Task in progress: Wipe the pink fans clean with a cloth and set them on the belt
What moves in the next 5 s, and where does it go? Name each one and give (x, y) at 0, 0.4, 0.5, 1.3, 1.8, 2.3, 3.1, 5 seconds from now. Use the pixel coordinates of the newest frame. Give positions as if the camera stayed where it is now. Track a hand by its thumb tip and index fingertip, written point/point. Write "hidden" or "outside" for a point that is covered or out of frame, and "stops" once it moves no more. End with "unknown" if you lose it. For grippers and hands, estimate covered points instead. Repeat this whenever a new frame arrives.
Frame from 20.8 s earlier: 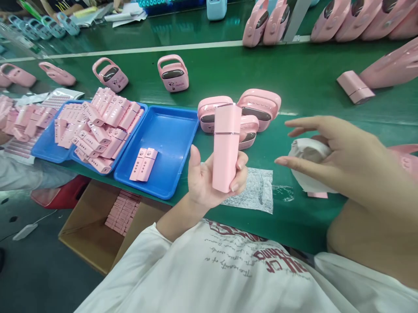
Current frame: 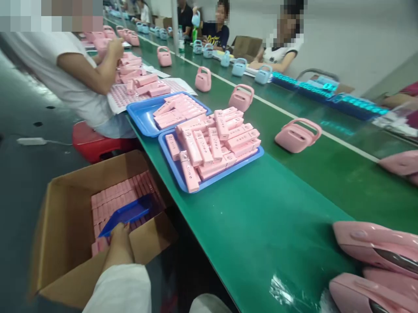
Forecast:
white cloth: hidden (358, 234) (305, 195) (261, 160) (260, 159) (265, 162) (303, 191) hidden
blue tray of pink devices: (210, 148) (210, 148) (210, 148) (213, 147) (214, 146) (221, 151) (266, 192) hidden
pink fan with handle: (297, 136) (297, 136) (297, 136) (297, 136) (297, 136) (297, 136) (297, 136) outside

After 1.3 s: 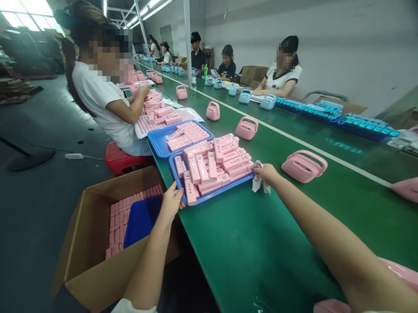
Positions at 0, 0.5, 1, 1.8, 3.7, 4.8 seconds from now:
white cloth: (259, 180) (259, 180) (263, 183) (298, 213) hidden hidden
blue tray of pink devices: (214, 168) (214, 168) (218, 173) (249, 211) outside outside
left hand: (183, 189)/(178, 180) (187, 187)/(180, 180) (188, 194)/(179, 186) (211, 240)/(190, 221) unknown
right hand: (250, 167)/(253, 169) (248, 169)/(252, 170) (251, 173)/(256, 175) (279, 200)/(286, 203) unknown

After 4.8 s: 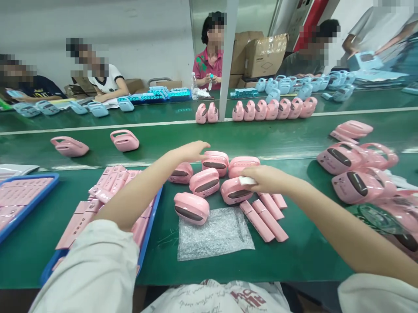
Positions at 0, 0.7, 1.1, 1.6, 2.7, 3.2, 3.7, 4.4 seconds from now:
white cloth: (248, 181) (266, 175) (257, 168) (262, 172) (272, 196) (276, 208) (280, 221) (228, 220)
pink fan with handle: (125, 141) (125, 141) (125, 141) (125, 141) (125, 141) (149, 144) (135, 137) (206, 235)
left hand: (206, 156)/(207, 147) (209, 162)/(206, 158) (200, 181)/(202, 174) (196, 189)/(197, 176) (167, 160)/(162, 159) (149, 138)/(144, 132) (128, 120)/(130, 121) (211, 223)/(216, 214)
right hand: (249, 183)/(238, 181) (255, 166)/(252, 158) (251, 163)/(250, 160) (251, 169)/(247, 159) (269, 187)/(263, 184) unknown

